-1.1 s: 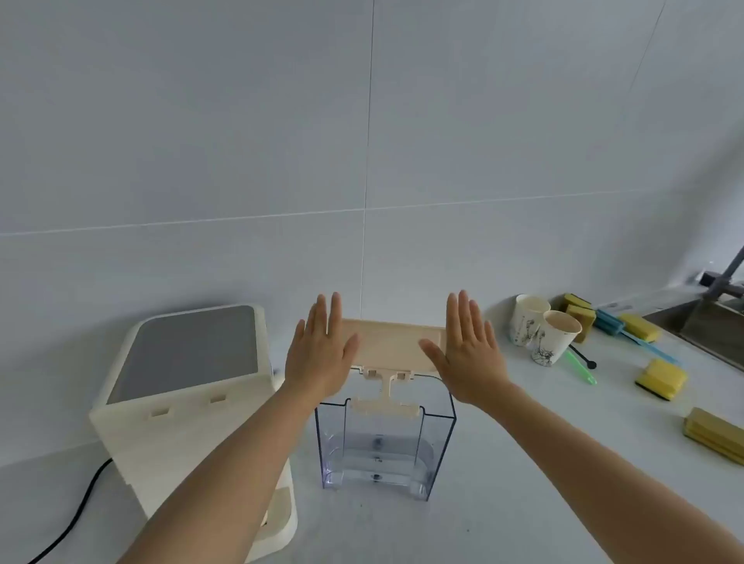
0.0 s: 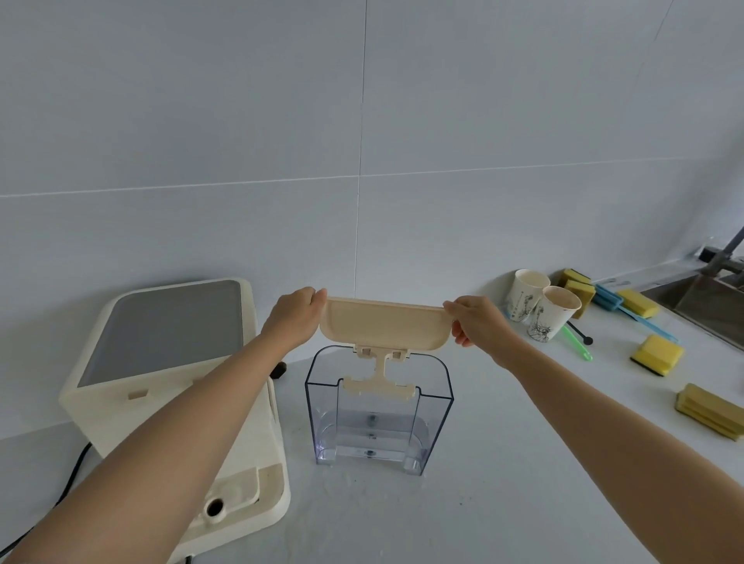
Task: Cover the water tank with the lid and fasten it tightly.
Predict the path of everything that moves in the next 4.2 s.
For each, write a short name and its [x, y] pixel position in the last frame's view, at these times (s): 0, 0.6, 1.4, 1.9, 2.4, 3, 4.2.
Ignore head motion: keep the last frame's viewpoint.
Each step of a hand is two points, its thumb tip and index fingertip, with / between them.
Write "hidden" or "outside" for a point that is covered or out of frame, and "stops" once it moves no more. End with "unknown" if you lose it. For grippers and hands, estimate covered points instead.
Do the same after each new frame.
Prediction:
clear plastic water tank: [377, 416] [377, 416] [377, 416] [377, 423] [378, 429] [358, 465] [358, 472]
cream water tank lid: [385, 324] [383, 353] [380, 371] [378, 369] [382, 373] [362, 394] [373, 393]
left hand: [320, 287]/[309, 314] [305, 335]/[294, 358] [309, 368]/[301, 390] [336, 376]/[309, 382] [339, 370]/[309, 370] [344, 356]/[361, 369] [394, 428]/[359, 376]
right hand: [447, 304]/[452, 323] [447, 344]/[440, 352] [442, 372]/[442, 348] [425, 355]/[424, 357] [421, 375]/[429, 377] [360, 423]/[391, 445] [336, 350]/[338, 345]

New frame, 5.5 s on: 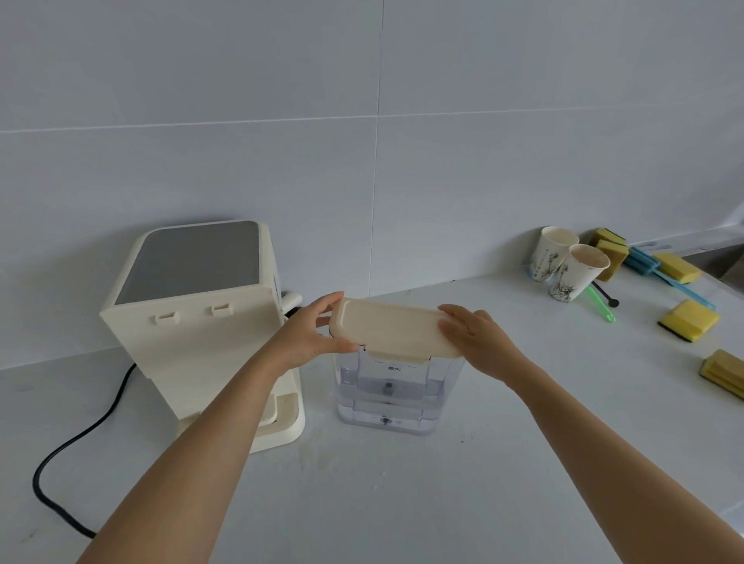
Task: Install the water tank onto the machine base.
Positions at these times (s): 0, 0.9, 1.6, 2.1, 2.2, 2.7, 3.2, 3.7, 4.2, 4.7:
clear plastic water tank: [393, 379] [394, 382] [329, 374] [219, 360] [205, 358] [194, 361] [202, 382] [206, 386] [206, 387] [200, 390]
cream water tank lid: [396, 328] [399, 330] [326, 304] [208, 280] [196, 279] [191, 289] [201, 315] [204, 320] [200, 320] [192, 321]
left hand: [360, 346]/[345, 290] [365, 378]/[347, 330] [290, 373]/[274, 323] [169, 366]/[158, 316] [157, 366]/[145, 313] [145, 366]/[142, 320] [161, 387]/[146, 339] [163, 390]/[149, 346] [159, 391]/[149, 346] [158, 393]/[134, 347]
right hand: [442, 316]/[434, 305] [419, 393]/[443, 332] [363, 375]/[381, 306] [255, 351]/[270, 270] [243, 349]/[260, 270] [230, 364]/[248, 288] [237, 383]/[253, 311] [239, 386]/[257, 311] [240, 386]/[261, 313] [232, 382]/[259, 302]

